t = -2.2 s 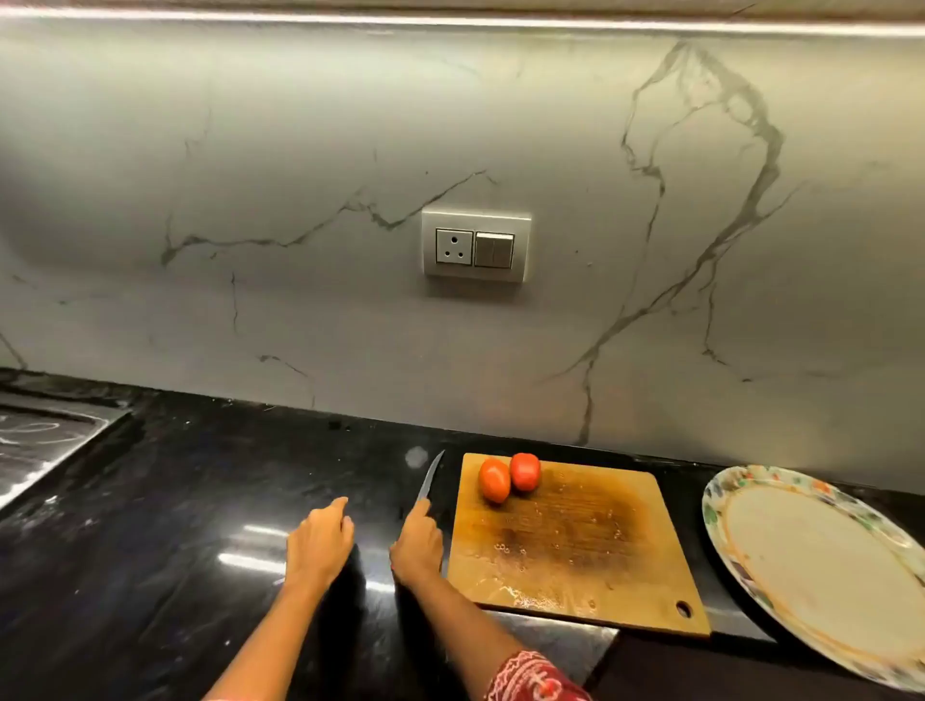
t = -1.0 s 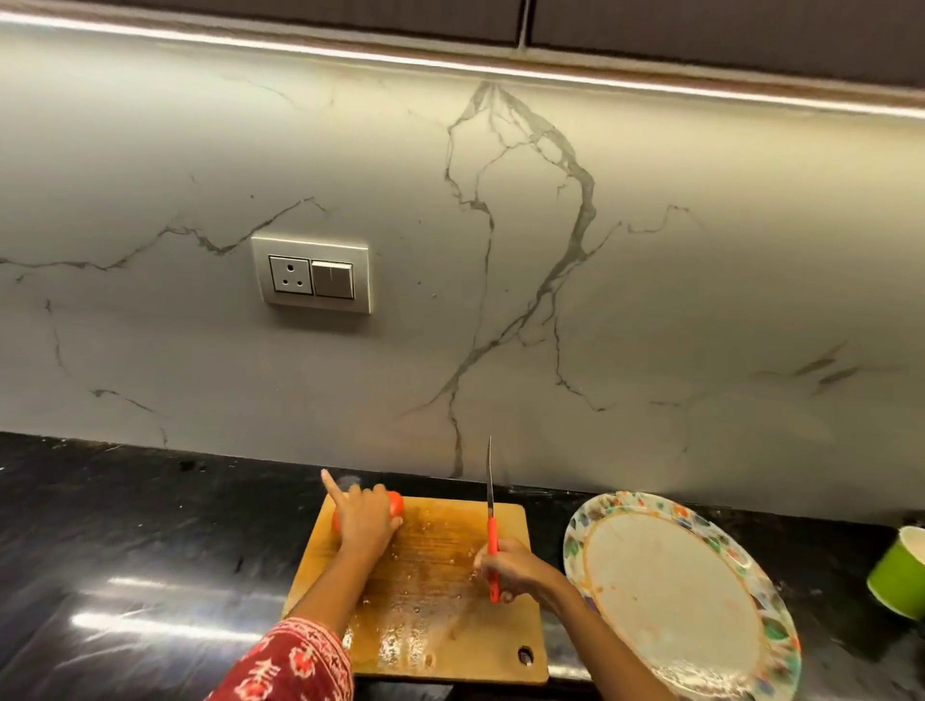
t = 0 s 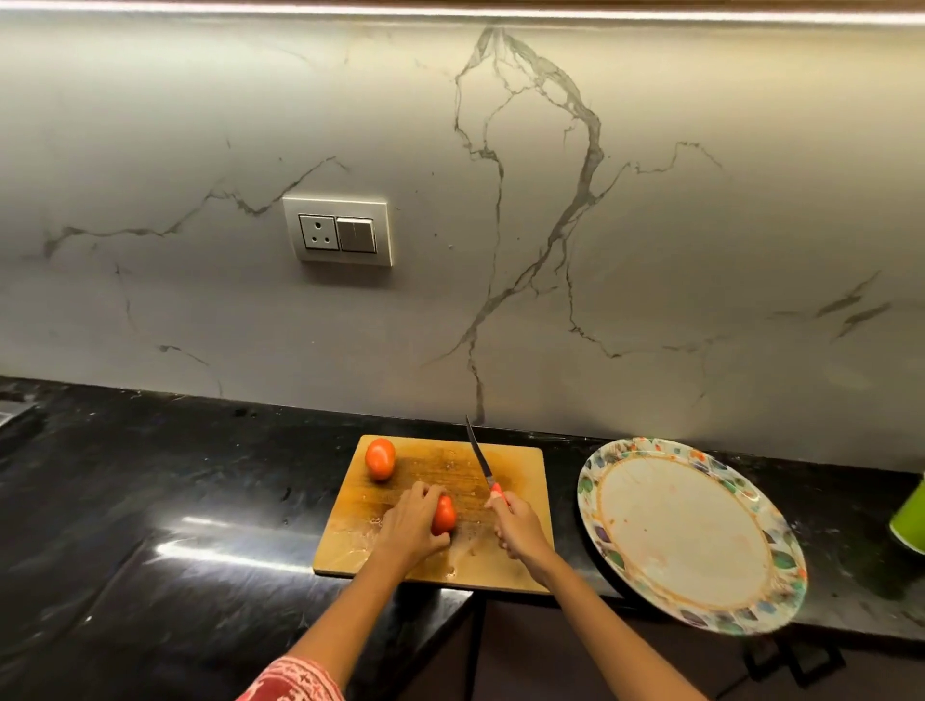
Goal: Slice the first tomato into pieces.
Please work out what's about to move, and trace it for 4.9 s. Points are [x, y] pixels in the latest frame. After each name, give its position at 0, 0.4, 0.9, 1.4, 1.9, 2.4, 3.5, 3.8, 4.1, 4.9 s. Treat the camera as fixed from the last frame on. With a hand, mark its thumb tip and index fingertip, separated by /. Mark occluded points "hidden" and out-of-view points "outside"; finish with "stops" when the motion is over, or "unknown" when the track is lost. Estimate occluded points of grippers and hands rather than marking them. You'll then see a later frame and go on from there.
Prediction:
red-handled knife: [484, 465] [488, 482] [460, 499] [460, 508] [460, 510] [456, 502] [462, 528] [464, 535] [464, 537] [481, 503]
left hand: [449, 534]/[445, 489] [462, 520]/[461, 486] [458, 519]/[453, 493] [456, 527]/[449, 494] [455, 527]/[447, 493] [455, 534]/[449, 500] stops
right hand: [492, 491]/[484, 509] [499, 504]/[488, 523] [468, 527]/[466, 539] [465, 538]/[467, 542] [464, 536]/[469, 533] [465, 539]/[468, 533] [464, 549]/[469, 551] [466, 551]/[469, 549] [469, 553]/[472, 549] [492, 534]/[494, 495]

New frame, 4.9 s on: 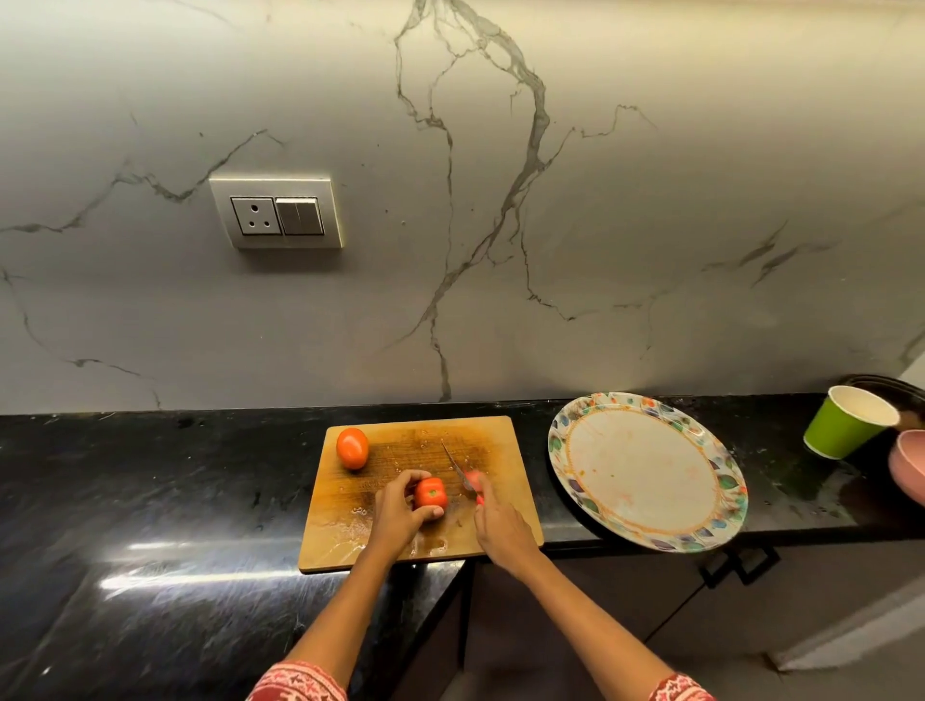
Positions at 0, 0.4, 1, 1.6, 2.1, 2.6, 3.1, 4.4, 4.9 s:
red-handled knife: [462, 476] [461, 466] [445, 481] [439, 481] [439, 483] [440, 482] [443, 484] [448, 498] [450, 513]
right hand: [478, 503]/[474, 466] [470, 492]/[465, 482] [455, 505]/[453, 531] [453, 508]/[451, 514] [455, 506]/[453, 507] [460, 512]/[457, 509] [456, 510]/[457, 513] [454, 509]/[456, 509] [460, 554]/[464, 540]

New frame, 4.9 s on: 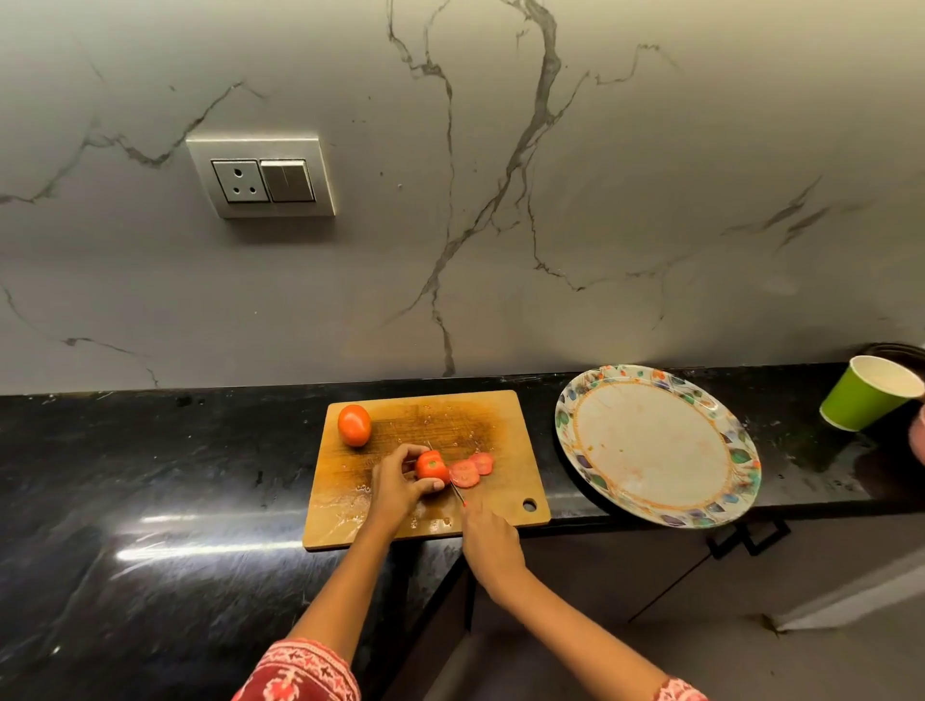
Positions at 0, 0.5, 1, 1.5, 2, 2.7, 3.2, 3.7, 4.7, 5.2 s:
red-handled knife: [455, 490] [455, 462] [451, 465] [450, 460] [447, 457] [435, 446] [438, 458] [453, 489] [462, 492] [450, 459]
right hand: [466, 531]/[470, 517] [473, 486]/[475, 491] [471, 492]/[471, 499] [473, 494]/[472, 495] [463, 484]/[464, 489] [464, 485]/[463, 482] [464, 492]/[461, 493] [470, 505]/[465, 497] [478, 577]/[484, 551] [470, 488]/[472, 495]

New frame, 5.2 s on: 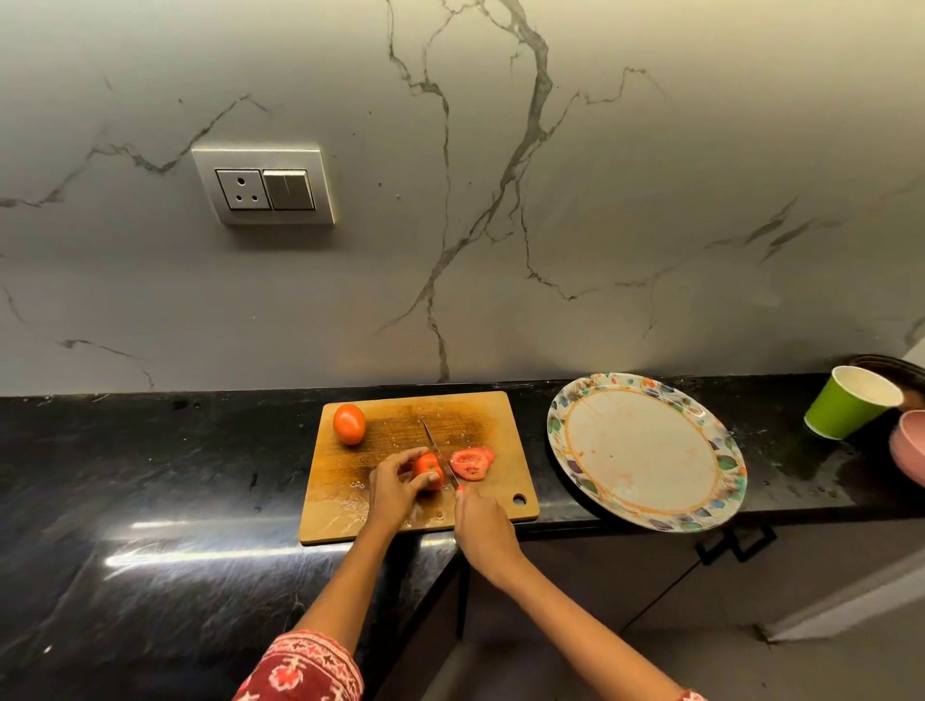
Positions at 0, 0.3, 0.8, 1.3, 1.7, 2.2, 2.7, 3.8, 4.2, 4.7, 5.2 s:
red-handled knife: [442, 463] [442, 463] [438, 464] [440, 460] [439, 462] [440, 466] [439, 461] [436, 461] [438, 464] [448, 499] [466, 475]
left hand: [435, 477]/[425, 449] [435, 481]/[424, 454] [434, 482]/[421, 452] [436, 483]/[422, 455] [436, 483]/[423, 454] [437, 482]/[422, 454] [442, 485]/[428, 457] [442, 479]/[427, 454] [436, 475]/[423, 453] [422, 454]/[414, 441] [426, 461]/[414, 446]
right hand: [462, 491]/[464, 499] [460, 491]/[462, 498] [457, 494]/[459, 498] [460, 492]/[460, 495] [455, 493]/[458, 490] [457, 498]/[459, 501] [454, 489]/[457, 493] [453, 485]/[457, 489] [451, 483]/[453, 485] [459, 602]/[462, 563] [480, 503]/[481, 509]

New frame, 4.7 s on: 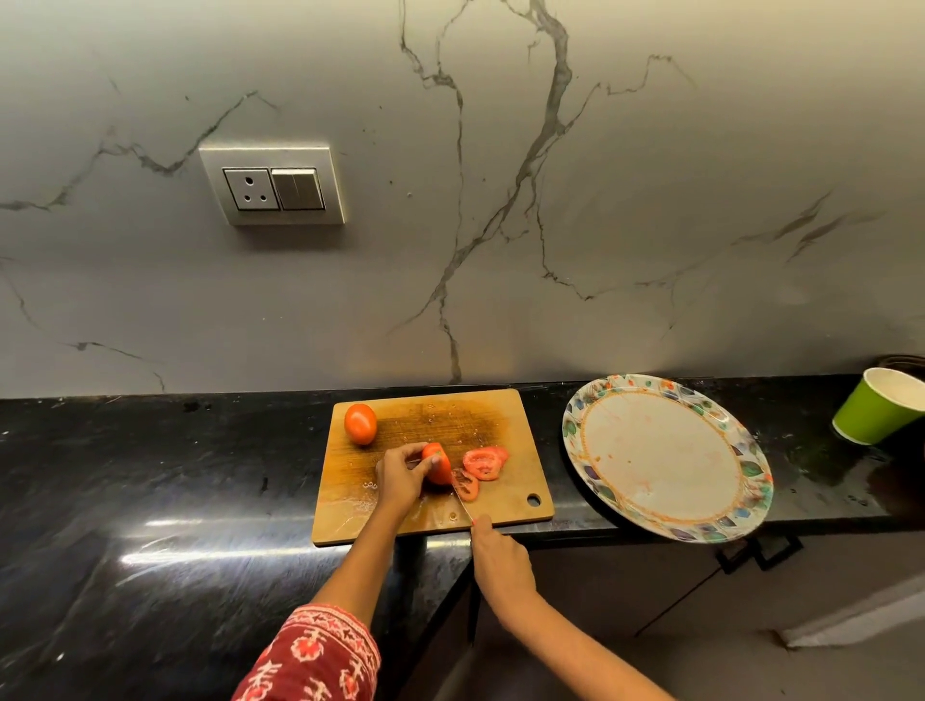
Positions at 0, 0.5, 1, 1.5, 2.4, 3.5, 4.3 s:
red-handled knife: [462, 504] [481, 480] [464, 465] [466, 458] [455, 447] [455, 462] [473, 502]
left hand: [435, 458]/[427, 444] [439, 465]/[427, 449] [448, 466]/[433, 447] [456, 472]/[433, 442] [455, 472]/[440, 446] [449, 465]/[434, 441] [446, 460]/[431, 436]
right hand: [473, 611]/[477, 572] [495, 509]/[496, 516] [479, 490]/[481, 501] [480, 486]/[484, 492] [469, 469]/[473, 474] [467, 479]/[471, 484] [479, 582]/[488, 556]

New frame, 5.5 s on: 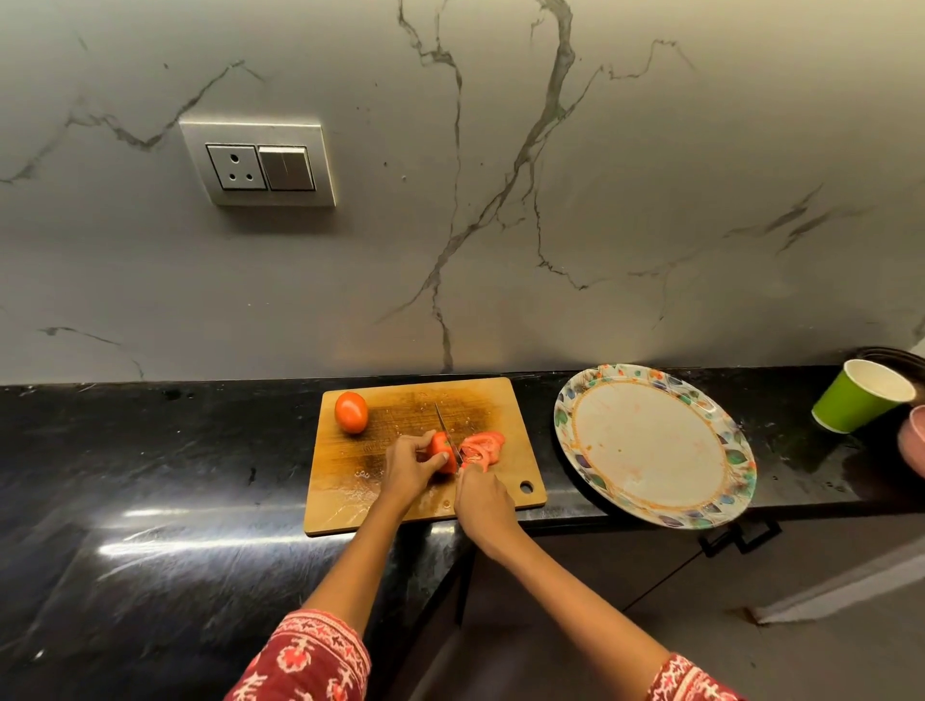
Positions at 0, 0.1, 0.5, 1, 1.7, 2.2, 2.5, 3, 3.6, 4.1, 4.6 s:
red-handled knife: [449, 441] [448, 440] [450, 443] [444, 438] [457, 476] [459, 471] [474, 445] [470, 447] [471, 444] [465, 442] [450, 449]
red tomato: [441, 452] [441, 452] [442, 452] [441, 451] [441, 453] [438, 452] [432, 458] [416, 465] [426, 477] [415, 466] [423, 456]
left hand: [444, 457]/[432, 436] [444, 457]/[431, 435] [444, 452]/[429, 430] [444, 457]/[430, 435] [443, 454]/[428, 430] [440, 453]/[427, 428] [430, 470]/[420, 442] [427, 498]/[407, 447] [432, 501]/[439, 445] [435, 491]/[420, 453] [435, 480]/[424, 435]
right hand: [468, 469]/[470, 474] [465, 465]/[465, 472] [463, 465]/[468, 468] [462, 464]/[462, 472] [467, 489]/[467, 495] [474, 487]/[477, 488] [492, 478]/[493, 481] [486, 475]/[485, 487] [486, 469]/[484, 487] [477, 467]/[477, 481] [463, 475]/[461, 494]

